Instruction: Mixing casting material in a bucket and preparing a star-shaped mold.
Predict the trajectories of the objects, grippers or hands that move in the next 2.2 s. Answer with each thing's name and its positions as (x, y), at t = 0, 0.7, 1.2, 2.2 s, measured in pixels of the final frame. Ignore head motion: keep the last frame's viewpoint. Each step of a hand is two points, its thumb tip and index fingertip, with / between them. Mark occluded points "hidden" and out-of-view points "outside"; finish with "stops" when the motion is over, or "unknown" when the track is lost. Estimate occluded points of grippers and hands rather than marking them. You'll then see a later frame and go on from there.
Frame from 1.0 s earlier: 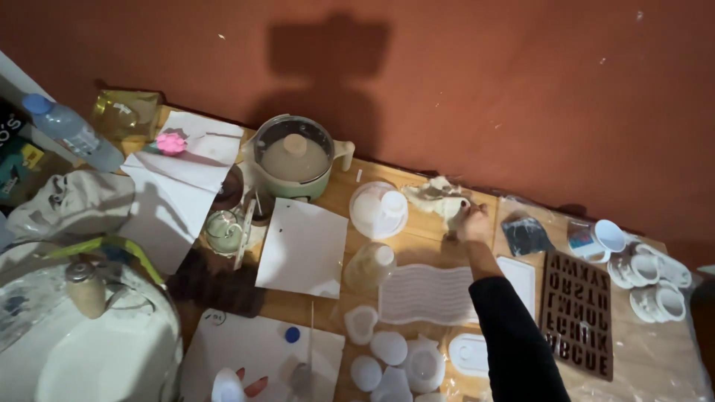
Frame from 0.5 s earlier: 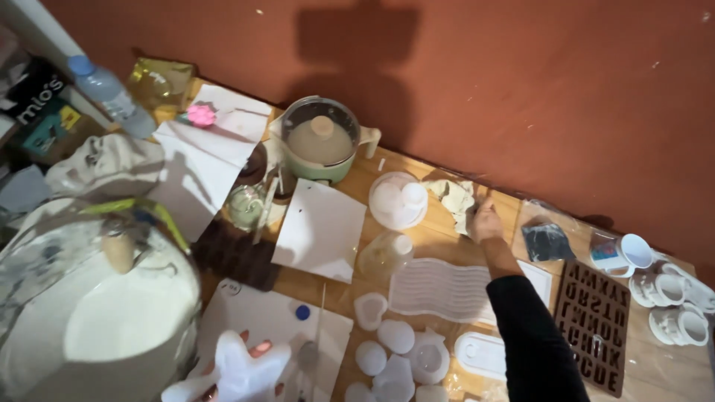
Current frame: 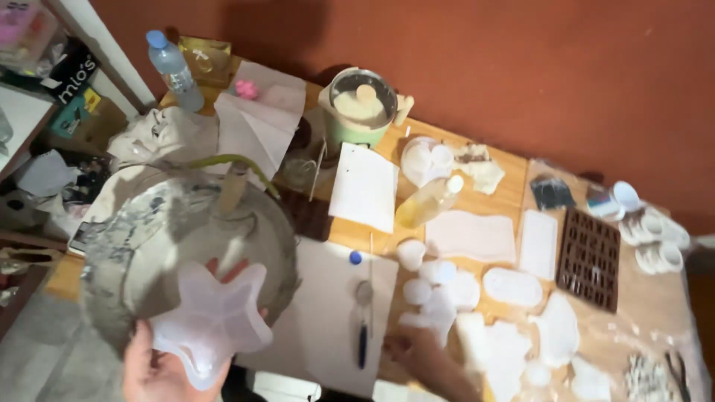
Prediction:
translucent star-shaped mold: (212, 319) (42, 293) (59, 220) (83, 194)
metal spoon with dark blue handle: (363, 322) (377, 312) (236, 290) (217, 281)
left hand: outside/(196, 341) outside/(51, 247) (14, 183)/(96, 182) (42, 148)/(113, 165)
right hand: (391, 336)/(392, 338) (376, 339)/(382, 338) (252, 324)/(257, 306) (229, 297)/(234, 300)

